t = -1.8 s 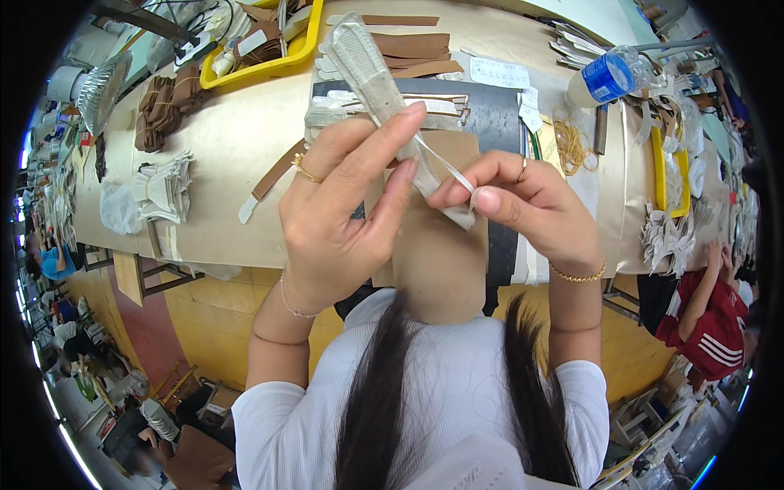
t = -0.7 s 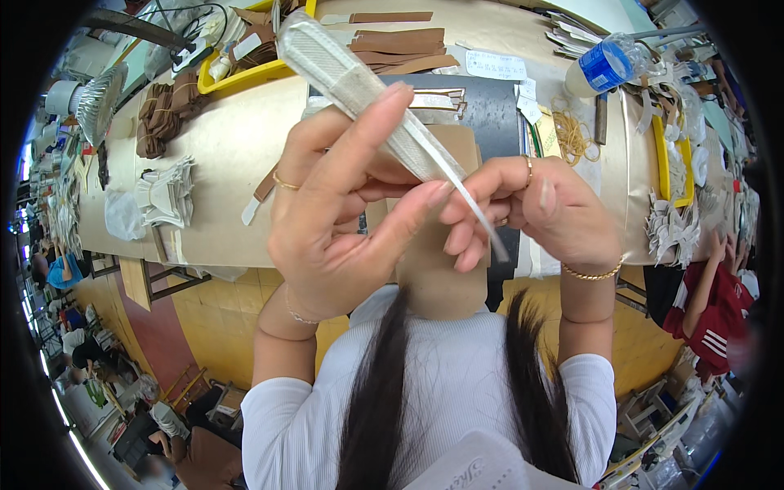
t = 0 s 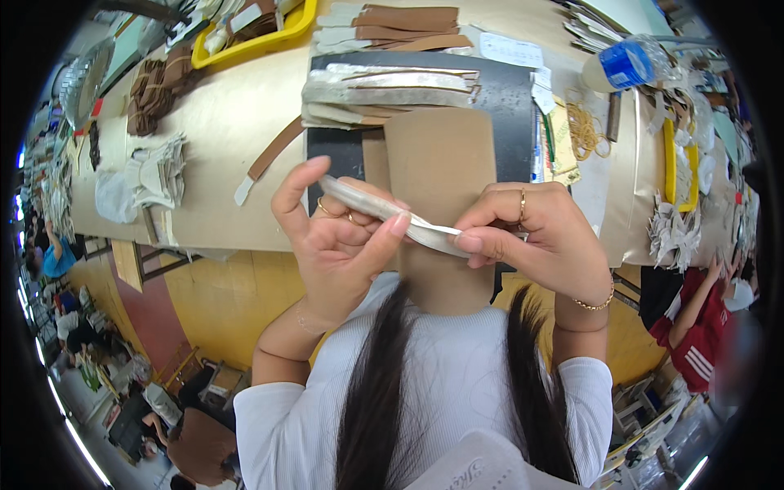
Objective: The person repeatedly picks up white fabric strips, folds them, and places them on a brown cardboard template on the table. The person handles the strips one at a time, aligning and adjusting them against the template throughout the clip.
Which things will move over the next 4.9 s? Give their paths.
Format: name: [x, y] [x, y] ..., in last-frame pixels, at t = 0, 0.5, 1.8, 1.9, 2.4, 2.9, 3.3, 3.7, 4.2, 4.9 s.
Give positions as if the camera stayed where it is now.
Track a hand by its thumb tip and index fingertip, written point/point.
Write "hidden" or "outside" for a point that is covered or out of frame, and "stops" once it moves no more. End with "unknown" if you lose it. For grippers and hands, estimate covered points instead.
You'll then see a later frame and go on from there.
white fabric strip: [423, 234] [449, 231] [451, 240] [450, 236] [449, 238] [451, 237] [450, 236] [446, 232] stops
narrow white tape: [439, 228] [465, 230] [455, 233] [454, 230] [452, 232] [453, 233] [451, 231] [446, 228] stops
left hand: [400, 227]/[375, 164] [414, 233]/[407, 217] [407, 237]/[391, 217] [405, 232]/[389, 213] [396, 236]/[375, 200] [390, 234]/[369, 195] [386, 235]/[366, 193] [377, 234]/[358, 190] [375, 232]/[355, 185] [374, 232]/[351, 188]
right hand: [464, 246]/[465, 239] [495, 242]/[507, 234] [484, 234]/[501, 232] [480, 231]/[498, 227] [497, 223]/[504, 222] [488, 219]/[499, 217] [491, 212]/[494, 214] [493, 197]/[486, 203] [485, 199]/[483, 202] [485, 194]/[482, 204]

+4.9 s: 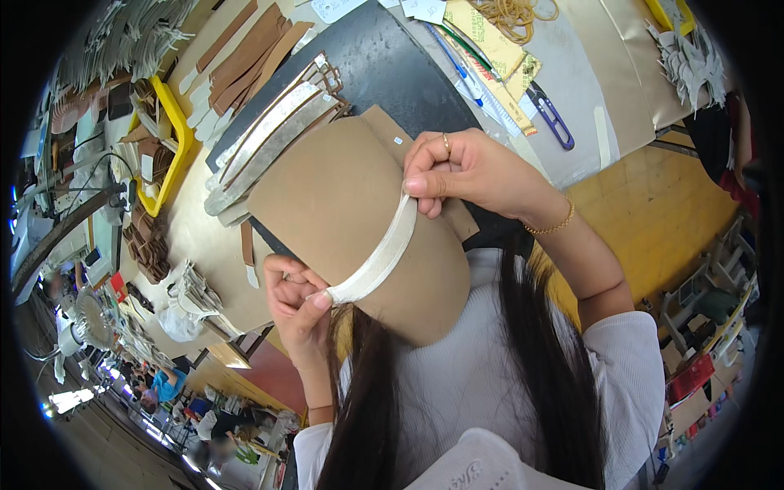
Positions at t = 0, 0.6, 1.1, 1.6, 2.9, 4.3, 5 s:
white fabric strip: [388, 255] [386, 253] [381, 257] [337, 291] [360, 277] [368, 259] [369, 260]
brown leather strip with white tip: [247, 245] [247, 245] [247, 245] [260, 222] [336, 267] [353, 253] [360, 248]
left hand: [325, 292]/[290, 261] [324, 293]/[287, 261] [329, 279]/[302, 255] [262, 265]/[251, 267] [285, 277]/[323, 248] [321, 282]/[302, 240] [330, 278]/[298, 249]
right hand: [408, 186]/[417, 194] [402, 187]/[420, 167] [407, 253]/[385, 197] [366, 290]/[344, 279] [364, 278]/[379, 261] [394, 252]/[411, 234] [380, 252]/[415, 231]

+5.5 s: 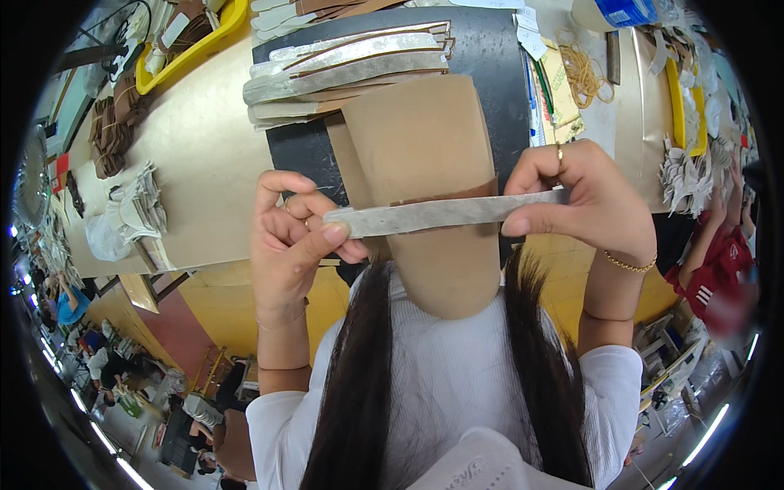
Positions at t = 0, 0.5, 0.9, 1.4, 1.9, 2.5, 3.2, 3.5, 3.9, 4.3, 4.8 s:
white fabric strip: [441, 214] [443, 216] [438, 217] [432, 214] [425, 211] [456, 178] [417, 182] [442, 182] [314, 35] [371, 20] hidden
brown leather strip with white tip: [443, 196] [429, 207] [417, 209] [424, 204] [419, 201] [453, 189] [415, 190] [441, 195] [317, 49] hidden hidden
stack of white and brown strips: [347, 71] [347, 71] [347, 71] [347, 71] [347, 71] [347, 71] [347, 71] [347, 71] [347, 71] [347, 71] [374, 58]
left hand: [342, 226]/[310, 181] [346, 215]/[321, 172] [342, 212]/[319, 175] [338, 210]/[313, 172] [338, 208]/[317, 171] [333, 214]/[301, 173] [334, 203]/[319, 169] [317, 201]/[317, 171] [211, 92]/[215, 82] [314, 125]/[309, 21] [335, 102]/[349, 37]
right hand: [504, 230]/[519, 212] [489, 210]/[504, 210] [488, 199]/[491, 202] [489, 185]/[480, 197] [484, 173]/[486, 187] [384, 318]/[371, 213] [491, 224]/[490, 151] [536, 154]/[516, 129] [443, 6]/outside [486, 31]/[491, 17] [586, 88]/[587, 82]

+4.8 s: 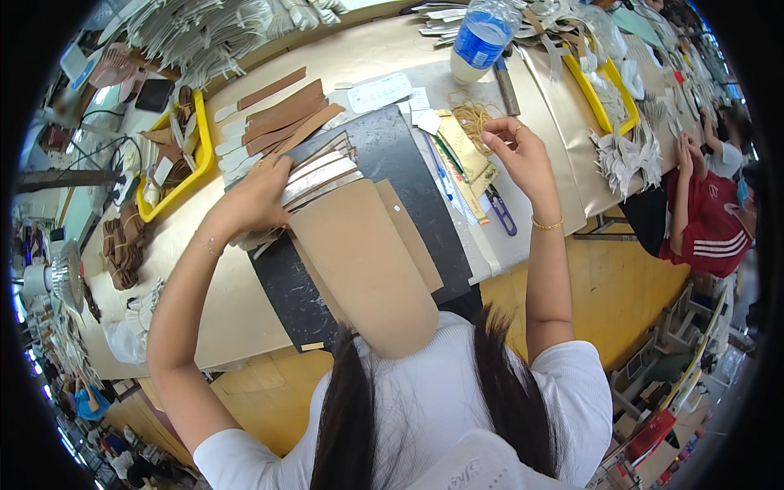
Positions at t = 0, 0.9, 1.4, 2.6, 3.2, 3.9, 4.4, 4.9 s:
stack of white and brown strips: [312, 178] [232, 169] [242, 188] [192, 81] [496, 188] [502, 48] [503, 212] [573, 241]
small white paper label: hidden [343, 125] [279, 205] [174, 77] [497, 209] [504, 107] [501, 220] [584, 256]
yellow rubber band: hidden hidden hidden [541, 69] [680, 151] [600, 163] [509, 190] hidden
left hand: [292, 220]/[291, 165] [247, 187]/[248, 143] [253, 197]/[253, 150] [209, 97]/[231, 52] [509, 240]/[502, 173] [527, 116]/[497, 48] [502, 241]/[504, 184] [520, 204]/[519, 146]
right hand: [483, 136]/[485, 129] [358, 116]/[358, 107] [246, 169]/[252, 150] [542, 71]/[543, 67] [618, 273]/[650, 69] [655, 189]/[644, 88] [522, 234]/[524, 153] [601, 244]/[599, 206]

